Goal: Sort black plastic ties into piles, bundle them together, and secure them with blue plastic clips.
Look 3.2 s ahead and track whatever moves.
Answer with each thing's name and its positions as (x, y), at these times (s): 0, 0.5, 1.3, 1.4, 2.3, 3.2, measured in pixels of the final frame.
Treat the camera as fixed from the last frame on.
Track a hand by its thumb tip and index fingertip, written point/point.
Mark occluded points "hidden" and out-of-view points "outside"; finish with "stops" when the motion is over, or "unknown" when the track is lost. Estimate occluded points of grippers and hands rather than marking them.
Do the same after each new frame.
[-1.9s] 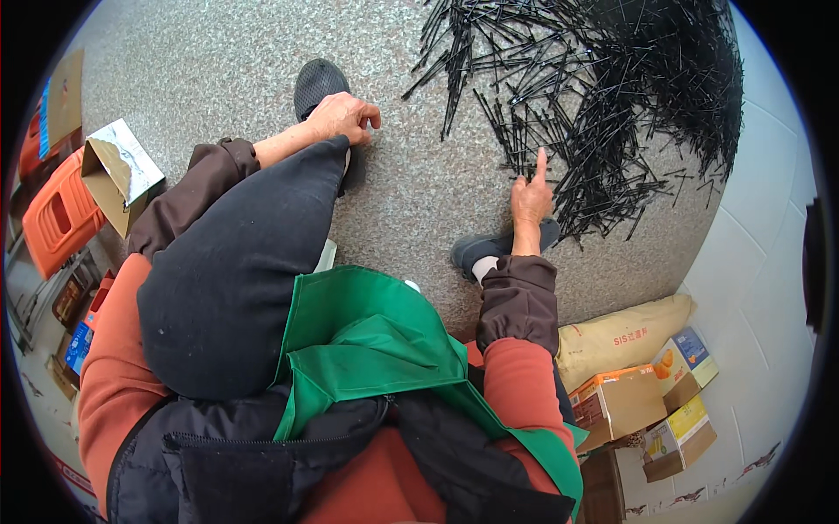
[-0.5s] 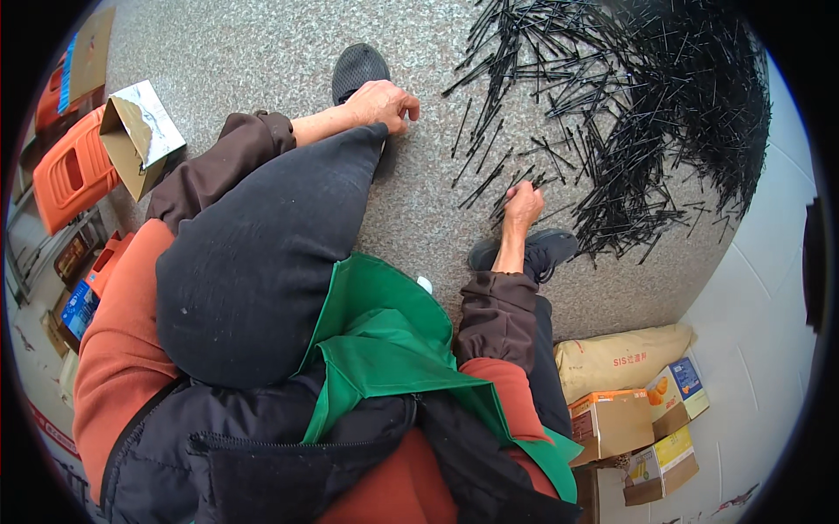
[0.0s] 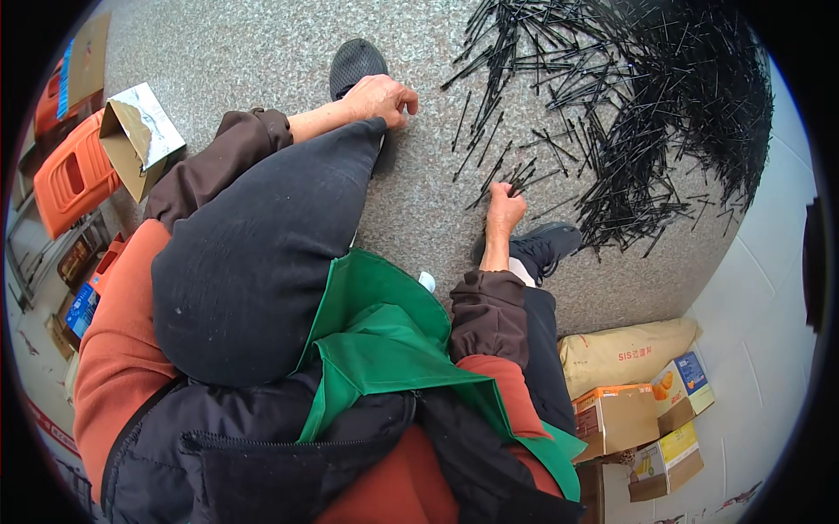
thick bundle of black plastic ties: (513, 185) (521, 196) (557, 226) (559, 226) (554, 201) (574, 191)
left hand: (403, 120)/(412, 107) (406, 122)/(414, 110) (403, 122)/(412, 111) (404, 122)/(412, 111) (421, 126)/(428, 117) (406, 122)/(414, 110)
right hand: (498, 185)/(497, 190) (513, 190)/(514, 196) (559, 206)/(558, 212) (556, 209)/(560, 221) (572, 186)/(563, 185) (565, 185)/(572, 183)

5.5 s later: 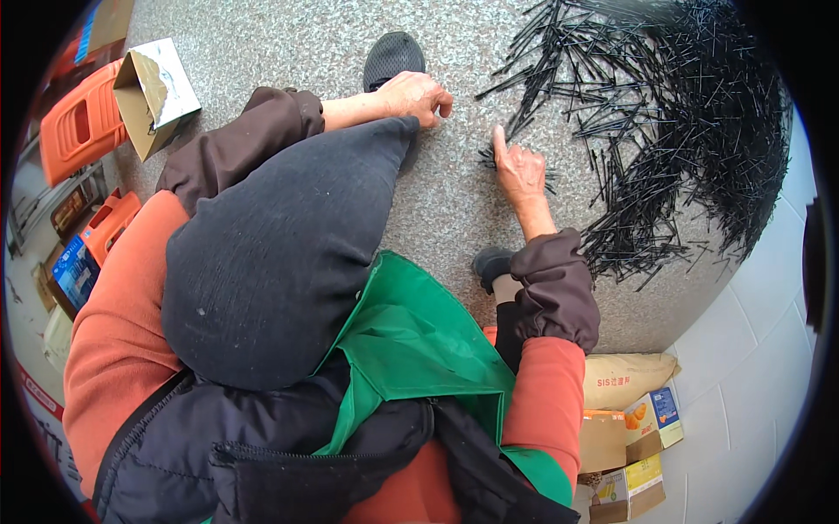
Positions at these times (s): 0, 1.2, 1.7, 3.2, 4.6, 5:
thick bundle of black plastic ties: (516, 170) (540, 198) (517, 168) (568, 212) (563, 141) (533, 198)
right hand: (510, 158)/(498, 132) (529, 188)/(532, 194) (514, 164)/(524, 170) (566, 197)/(561, 202) (554, 135)/(565, 143) (518, 184)/(517, 190)

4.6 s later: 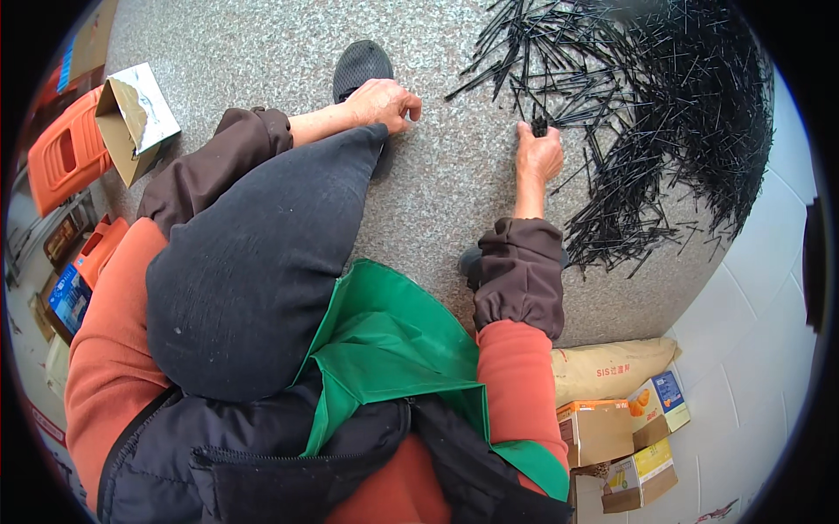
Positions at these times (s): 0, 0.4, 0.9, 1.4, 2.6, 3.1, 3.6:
thick bundle of black plastic ties: (539, 132) (514, 193) (531, 178) (490, 189) (467, 110) (422, 73) (417, 70)
left hand: (405, 123)/(414, 114) (407, 122)/(415, 114) (408, 122)/(416, 114) (404, 121)/(413, 112) (457, 105)/(479, 93) (445, 97)/(444, 102) (436, 92)/(424, 87)
right hand: (528, 128)/(541, 135) (497, 180)/(497, 186) (517, 168)/(525, 176) (482, 182)/(481, 181) (463, 87)/(458, 93) (503, 61)/(539, 63) (513, 172)/(516, 180)

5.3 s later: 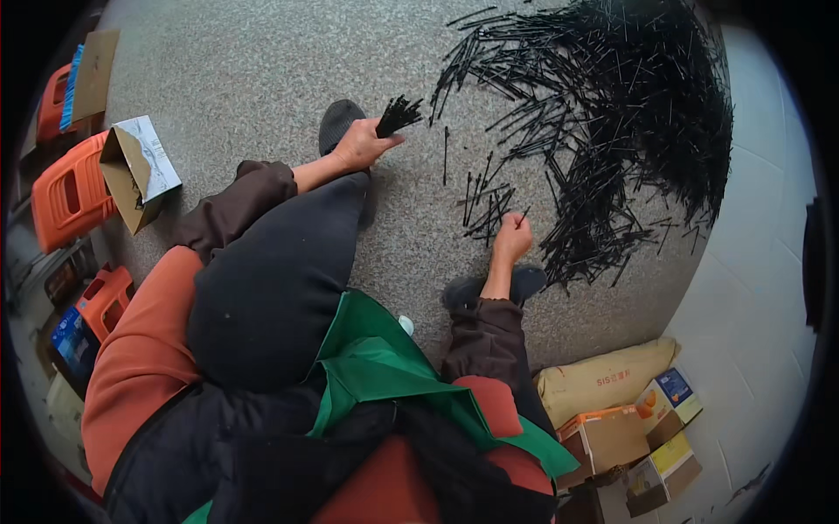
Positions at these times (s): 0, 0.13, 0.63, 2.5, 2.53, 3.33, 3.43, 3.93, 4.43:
thick bundle of black plastic ties: (393, 121) (389, 121) (375, 119) (385, 121) stops
small bunch of black plastic ties: (514, 217) (508, 212) (497, 204) (480, 207) (480, 206) (487, 192) (496, 204) (510, 226) (513, 251)
right hand: (502, 208)/(501, 211) (500, 206)/(505, 213) (492, 201)/(494, 210) (475, 208)/(486, 205) (475, 208)/(486, 208) (471, 191)/(480, 201) (475, 202)/(481, 209) (489, 224)/(495, 230) (513, 231)/(508, 240)

